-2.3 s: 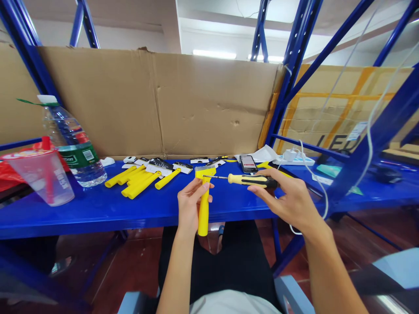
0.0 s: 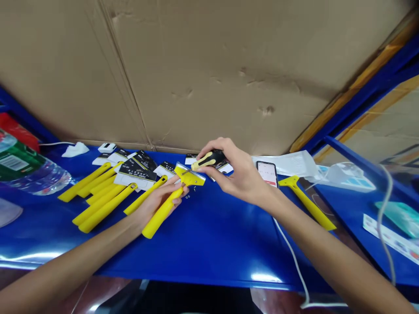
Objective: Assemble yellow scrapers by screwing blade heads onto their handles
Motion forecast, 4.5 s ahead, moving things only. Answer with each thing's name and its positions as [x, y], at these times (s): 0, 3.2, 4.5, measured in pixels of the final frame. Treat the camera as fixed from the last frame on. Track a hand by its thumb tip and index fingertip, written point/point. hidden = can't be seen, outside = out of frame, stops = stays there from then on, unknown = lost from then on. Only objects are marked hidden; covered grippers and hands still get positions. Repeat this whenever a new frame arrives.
black and yellow screwdriver: [206, 160] [140, 305] [210, 194]
yellow scraper with blade: [168, 202] [150, 194] [150, 165]
black and white card sleeve: [226, 167] [226, 167] [202, 171]
left hand: [184, 185]/[186, 175] [160, 178]/[161, 178] [143, 150]/[144, 139]
right hand: [201, 166]/[201, 154] [130, 309]/[129, 302] [194, 194]/[201, 185]

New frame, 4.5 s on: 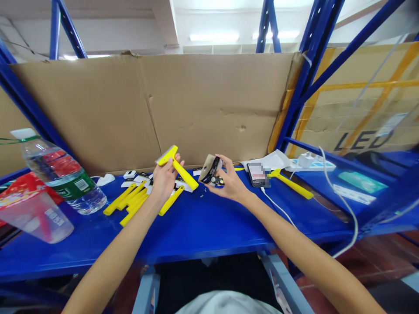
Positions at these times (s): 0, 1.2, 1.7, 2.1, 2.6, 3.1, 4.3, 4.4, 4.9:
yellow scraper with blade: [178, 167] [192, 168] [202, 176] [213, 185] [212, 181] [212, 186] [212, 178] [212, 178] [216, 191]
black and white card sleeve: [210, 169] [207, 177] [204, 180] [203, 173] [203, 169] stops
left hand: [175, 157]/[173, 153] [194, 167]/[188, 158] [198, 168]/[195, 158] [207, 181]/[203, 168] [204, 178]/[196, 156] [201, 173]/[194, 157] [201, 186]/[204, 162] [203, 185]/[203, 161] [193, 166]/[193, 165]
right hand: [208, 184]/[212, 177] [209, 182]/[215, 181] [205, 189]/[209, 185] [205, 189]/[211, 186] [205, 185]/[208, 181] [205, 182]/[208, 181] [205, 186]/[215, 160] [205, 186]/[216, 160] [205, 187]/[203, 173]

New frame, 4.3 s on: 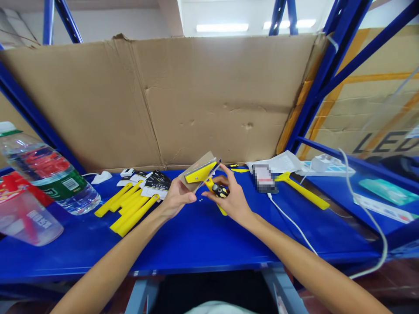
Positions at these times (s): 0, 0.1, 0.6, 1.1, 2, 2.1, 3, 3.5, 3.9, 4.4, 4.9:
black and yellow screwdriver: [220, 190] [220, 189] [221, 190] [213, 196] [218, 191] [219, 189] [294, 180] [266, 164] [200, 197] [240, 166] [230, 168]
yellow scraper with blade: [211, 184] [211, 184] [215, 199] [213, 195] [169, 200] [170, 200] [168, 203] stops
black and white card sleeve: [200, 171] [200, 171] [202, 173] [199, 177] [183, 184] [183, 185] [174, 186] stops
yellow scraper handle: [302, 191] [302, 191] [302, 191] [302, 191] [302, 191] [302, 191] [303, 190] [268, 178] [200, 206] [186, 200] [191, 209]
yellow clamp plate: [240, 170] [240, 170] [240, 170] [240, 170] [240, 170] [240, 170] [240, 170] [240, 170] [240, 170] [240, 170] [232, 160]
left hand: [197, 196]/[203, 164] [199, 194]/[202, 164] [191, 168]/[192, 167] [197, 171]/[204, 172] [182, 181]/[177, 174] [182, 181]/[178, 173] [216, 210]/[218, 211] [216, 211]/[220, 206] [196, 181]/[197, 187] [188, 175]/[194, 177] [198, 181]/[202, 188]
right hand: [203, 192]/[216, 161] [203, 191]/[217, 162] [203, 194]/[202, 177] [204, 196]/[197, 179] [213, 191]/[210, 189] [216, 190]/[212, 187] [288, 185]/[292, 180] [255, 169]/[260, 161] [193, 201]/[198, 188] [237, 173]/[238, 167] [230, 173]/[231, 168]

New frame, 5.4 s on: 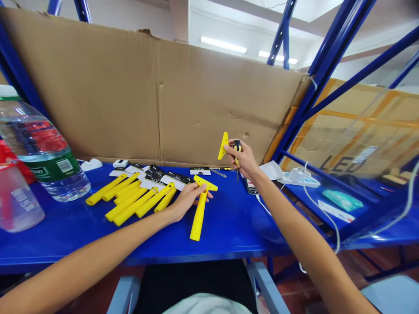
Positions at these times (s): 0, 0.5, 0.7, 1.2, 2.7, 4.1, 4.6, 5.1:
black and yellow screwdriver: [236, 154] [228, 174] [224, 179] [226, 179] [214, 186] [234, 159] [224, 168] [220, 171]
yellow scraper handle: [200, 208] [203, 207] [206, 205] [206, 200] [203, 182] [200, 207] stops
yellow clamp plate: [223, 146] [213, 168] [208, 174] [202, 173] [194, 162] [210, 190] [209, 189] [207, 188]
metal scraper blade: [219, 174] [219, 174] [219, 174] [219, 174] [219, 174] [221, 151] [208, 167] [203, 172]
left hand: [210, 185]/[209, 192] [211, 185]/[209, 187] [212, 184]/[208, 185] [207, 177]/[204, 180] [201, 166]/[198, 169] [215, 193]/[210, 197] [214, 191]/[209, 194] [213, 190]/[209, 192]
right hand: [224, 144]/[225, 145] [215, 166]/[218, 167] [211, 173]/[213, 172] [214, 171]/[212, 174] [211, 190]/[210, 187] [222, 153]/[228, 157] [210, 169]/[218, 165] [207, 175]/[213, 170]

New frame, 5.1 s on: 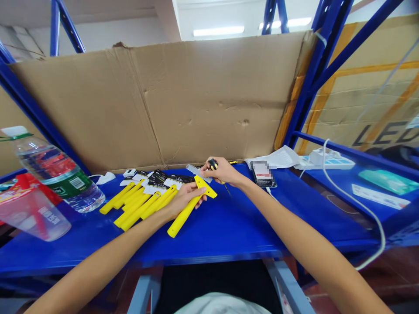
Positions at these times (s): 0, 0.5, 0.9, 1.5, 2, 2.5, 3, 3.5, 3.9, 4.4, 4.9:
yellow scraper handle: [189, 208] [189, 207] [186, 202] [186, 203] [187, 199] stops
yellow clamp plate: [206, 187] [205, 185] [198, 179] [198, 179] [193, 174] [193, 173] [194, 174] [194, 173] [192, 172] [194, 174] [195, 175]
left hand: [208, 189]/[207, 191] [207, 187]/[206, 190] [202, 181]/[200, 182] [202, 181]/[201, 182] [198, 176]/[196, 179] [197, 176]/[196, 178] [198, 177]/[197, 179] [198, 175]/[197, 178] [197, 175]/[195, 178] [198, 176]/[197, 179] [199, 178]/[198, 180]
right hand: [201, 174]/[209, 168] [200, 176]/[209, 169] [200, 178]/[211, 169] [198, 178]/[211, 171] [203, 178]/[211, 173] [204, 175]/[212, 170] [204, 176]/[213, 169] [204, 175]/[214, 169] [203, 176]/[214, 170] [201, 175]/[212, 169] [200, 174]/[205, 175]

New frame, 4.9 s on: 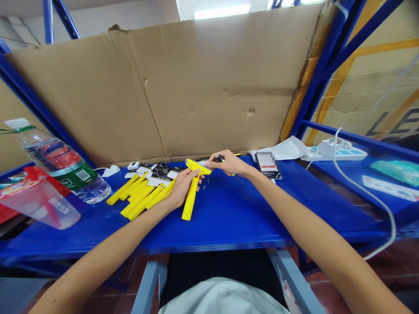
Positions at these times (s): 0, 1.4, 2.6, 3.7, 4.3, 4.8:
black and yellow screwdriver: [221, 160] [219, 168] [211, 181] [214, 169] [215, 168] [212, 176]
yellow clamp plate: [198, 167] [207, 179] [197, 166] [197, 170] [201, 173] [190, 164]
metal scraper blade: [201, 163] [211, 175] hidden hidden hidden hidden
left hand: [203, 169]/[201, 171] [210, 182]/[208, 187] [202, 168]/[200, 172] [204, 171]/[202, 177] [207, 174]/[204, 179] [196, 164]/[192, 169]
right hand: [204, 166]/[208, 167] [208, 183]/[213, 180] [207, 189]/[207, 189] [209, 176]/[207, 176] [207, 177]/[208, 176] [206, 184]/[206, 182]

